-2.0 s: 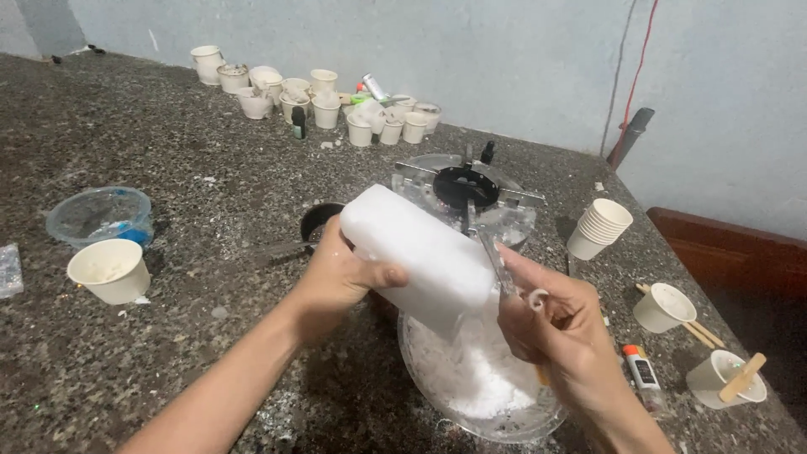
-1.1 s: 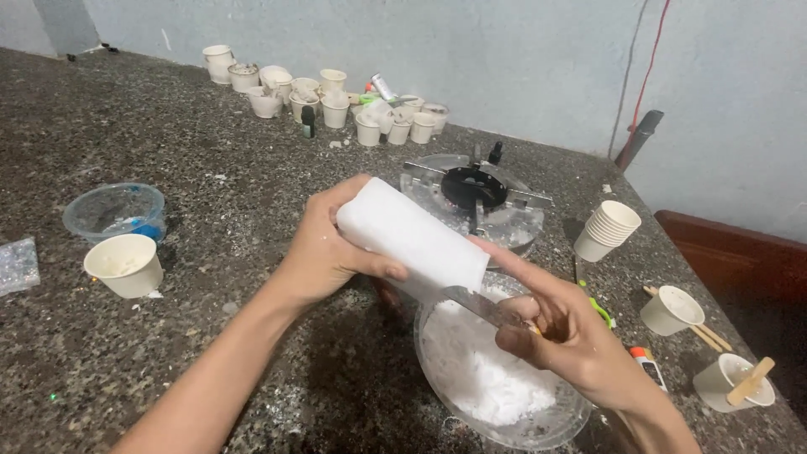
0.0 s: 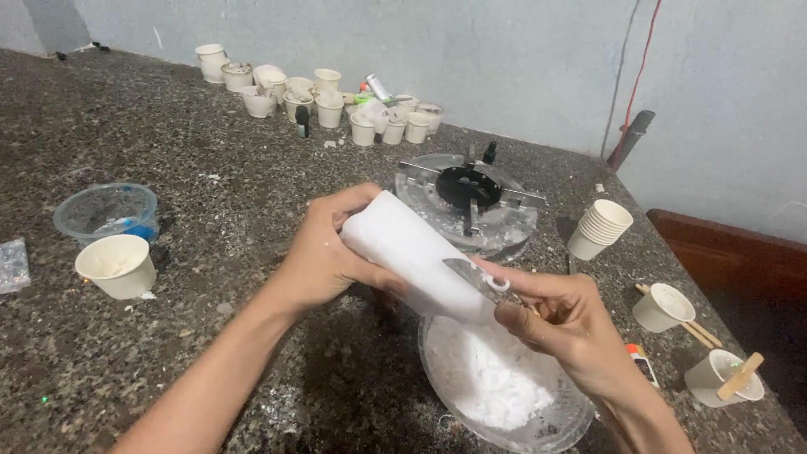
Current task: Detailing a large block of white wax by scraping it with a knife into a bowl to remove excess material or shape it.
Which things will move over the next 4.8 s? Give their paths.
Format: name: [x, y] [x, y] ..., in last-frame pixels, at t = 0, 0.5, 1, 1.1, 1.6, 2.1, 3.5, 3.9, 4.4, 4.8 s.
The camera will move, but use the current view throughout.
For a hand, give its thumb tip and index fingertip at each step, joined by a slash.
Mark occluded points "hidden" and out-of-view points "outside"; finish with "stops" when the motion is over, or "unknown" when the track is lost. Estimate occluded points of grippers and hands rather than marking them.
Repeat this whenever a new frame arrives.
white wax block: [416, 256] [415, 242] [412, 237] [416, 242] [427, 221] [437, 208] [439, 207] [445, 219] [437, 199] [460, 211]
knife with orange handle: [507, 298] [547, 277] [539, 280] [540, 279] [590, 254] [619, 290] [587, 271] [602, 271] [538, 275] [544, 286]
left hand: [405, 282]/[402, 215] [411, 261]/[400, 201] [403, 230]/[397, 202] [403, 225]/[400, 202] [377, 186]/[417, 196] [373, 191]/[421, 191] [415, 217]/[424, 200] [433, 235]/[423, 194] [384, 195]/[442, 198] [437, 233]/[481, 225]
right hand: [499, 315]/[478, 269] [542, 294]/[516, 234] [533, 281]/[501, 216] [539, 272]/[505, 212] [600, 236]/[593, 183] [620, 227]/[607, 200] [600, 236]/[564, 229] [637, 236]/[551, 218] [536, 287]/[528, 210] [540, 298]/[537, 236]

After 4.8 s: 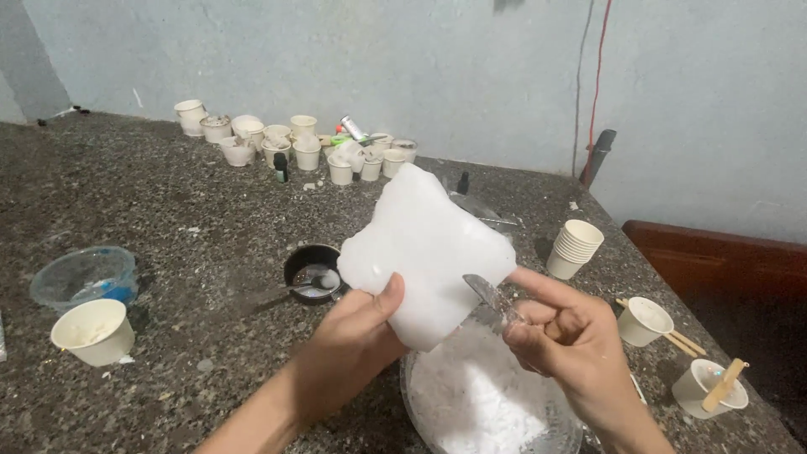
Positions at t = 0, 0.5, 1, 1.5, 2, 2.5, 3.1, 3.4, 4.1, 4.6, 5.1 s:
white wax block: [424, 253] [418, 269] [413, 265] [414, 267] [413, 271] [416, 275] [420, 279] [424, 280] [420, 279] [430, 288] [417, 276]
knife with orange handle: [514, 318] [523, 340] [518, 345] [517, 347] [517, 354] [520, 348] [524, 340] [527, 335] [527, 328] [513, 302] [519, 345]
left hand: [401, 278]/[447, 263] [406, 317]/[385, 230] [402, 310]/[381, 238] [400, 311]/[385, 243] [395, 316]/[383, 242] [399, 322]/[389, 242] [400, 319]/[399, 252] [402, 323]/[412, 254] [402, 323]/[400, 244] [417, 326]/[401, 265] [398, 317]/[376, 243]
right hand: [510, 330]/[504, 268] [518, 362]/[495, 254] [500, 355]/[486, 249] [507, 360]/[490, 254] [510, 372]/[485, 264] [510, 369]/[484, 266] [507, 352]/[491, 271] [505, 352]/[495, 279] [513, 347]/[492, 283] [513, 320]/[491, 268] [512, 362]/[485, 262]

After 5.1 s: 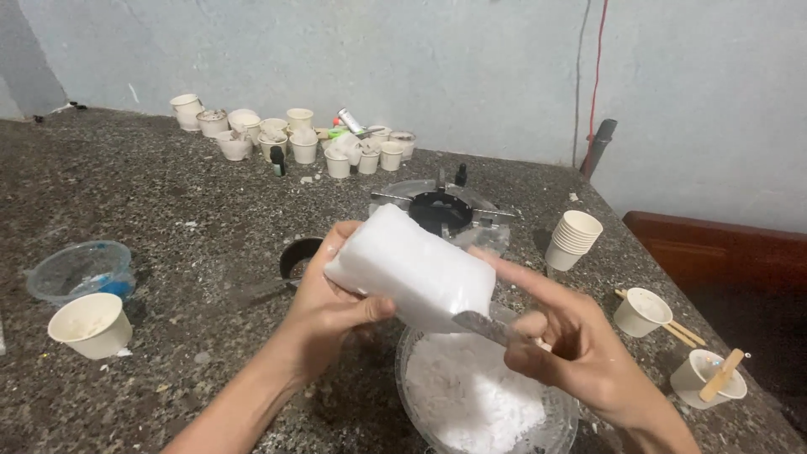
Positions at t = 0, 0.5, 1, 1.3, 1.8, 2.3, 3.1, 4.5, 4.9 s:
white wax block: [412, 267] [408, 270] [409, 270] [409, 272] [414, 282] [390, 245] [407, 247] [425, 282] [423, 282]
knife with orange handle: [514, 335] [512, 336] [509, 324] [508, 313] [513, 306] [496, 309] [481, 292] [489, 314] [492, 314]
left hand: [392, 309]/[372, 235] [387, 310]/[368, 229] [391, 310]/[370, 237] [389, 311]/[369, 237] [397, 319]/[377, 243] [368, 274]/[360, 223] [405, 290]/[395, 238] [425, 322]/[401, 245] [419, 321]/[400, 245]
right hand: [507, 353]/[480, 253] [503, 354]/[474, 265] [493, 341]/[477, 264] [490, 331]/[476, 265] [511, 327]/[486, 285] [491, 323]/[471, 248] [480, 309]/[481, 238] [477, 321]/[488, 233] [479, 320]/[488, 233]

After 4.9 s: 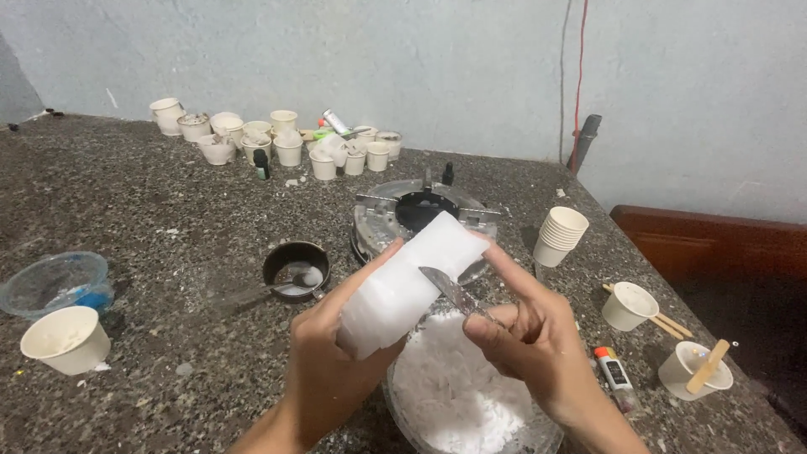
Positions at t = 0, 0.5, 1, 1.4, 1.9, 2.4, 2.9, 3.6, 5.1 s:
white wax block: [409, 285] [406, 284] [401, 284] [402, 283] [399, 283] [399, 285] [402, 290] [402, 293] [378, 267]
knife with orange handle: [479, 315] [485, 298] [490, 297] [491, 295] [493, 295] [497, 297] [494, 292] [493, 293] [514, 301]
left hand: [405, 325]/[383, 248] [410, 322]/[382, 249] [404, 323]/[387, 259] [407, 324]/[388, 269] [405, 324]/[390, 275] [403, 325]/[376, 254] [410, 318]/[385, 252] [407, 324]/[385, 257] [374, 282]/[375, 260]
right hand: [466, 323]/[474, 233] [476, 313]/[478, 238] [475, 311]/[471, 243] [480, 310]/[474, 244] [480, 310]/[475, 239] [488, 311]/[479, 242] [489, 306]/[479, 242] [490, 306]/[479, 247] [502, 315]/[494, 251]

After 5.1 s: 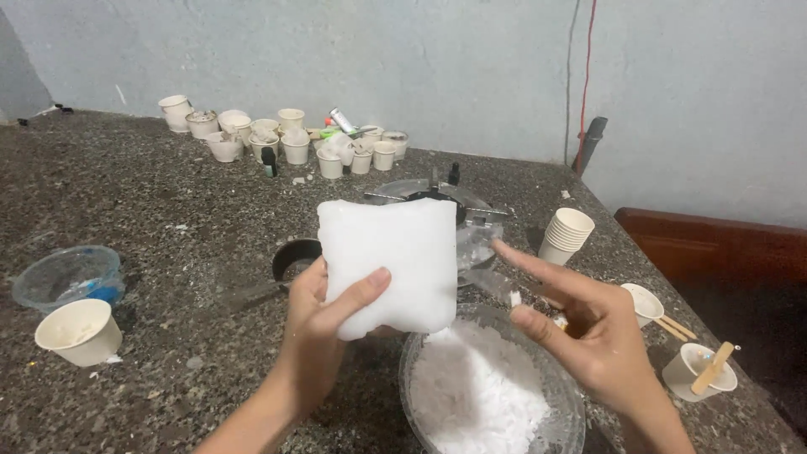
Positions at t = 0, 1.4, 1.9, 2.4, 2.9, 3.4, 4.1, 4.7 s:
white wax block: [388, 265] [388, 241] [393, 277] [399, 304] [399, 315] [400, 314] [399, 319] [398, 290]
knife with orange handle: [523, 300] [521, 329] [519, 336] [519, 354] [505, 356] [504, 343] [505, 336] [504, 311]
left hand: [385, 279]/[385, 258] [347, 245]/[401, 235] [404, 315]/[410, 265] [397, 279]/[380, 280] [384, 295]/[386, 282] [395, 294]/[392, 292] [393, 300]/[388, 295] [405, 335]/[418, 267]
right hand: [511, 314]/[504, 251] [463, 336]/[462, 262] [497, 340]/[479, 274] [494, 370]/[456, 278] [503, 371]/[456, 289] [495, 356]/[459, 291] [494, 350]/[462, 297] [505, 327]/[472, 278]

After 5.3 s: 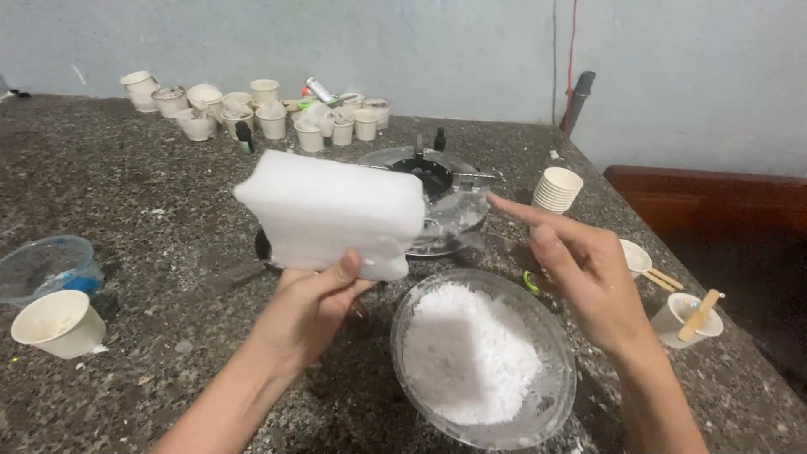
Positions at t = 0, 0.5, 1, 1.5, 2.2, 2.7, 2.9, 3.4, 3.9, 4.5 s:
white wax block: [333, 214] [363, 221] [384, 224] [387, 219] [388, 220] [387, 220] [388, 221] [390, 224] stops
knife with orange handle: [530, 240] [529, 240] [499, 265] [504, 265] [494, 266] [498, 267] [501, 267] [509, 267] [510, 263] [511, 272]
left hand: [356, 256]/[358, 215] [368, 252]/[359, 209] [393, 251]/[379, 219] [392, 257]/[387, 219] [391, 261]/[364, 212] [393, 263]/[355, 210] [392, 262]/[352, 210] [393, 267]/[355, 211] [399, 270]/[361, 213] [397, 270]/[363, 216]
right hand: [539, 233]/[498, 201] [507, 241]/[496, 200] [462, 284]/[467, 200] [470, 272]/[470, 196] [463, 278]/[468, 193] [468, 278]/[469, 201] [473, 280]/[471, 203] [478, 281]/[475, 208] [482, 278]/[476, 208] [485, 290]/[475, 205]

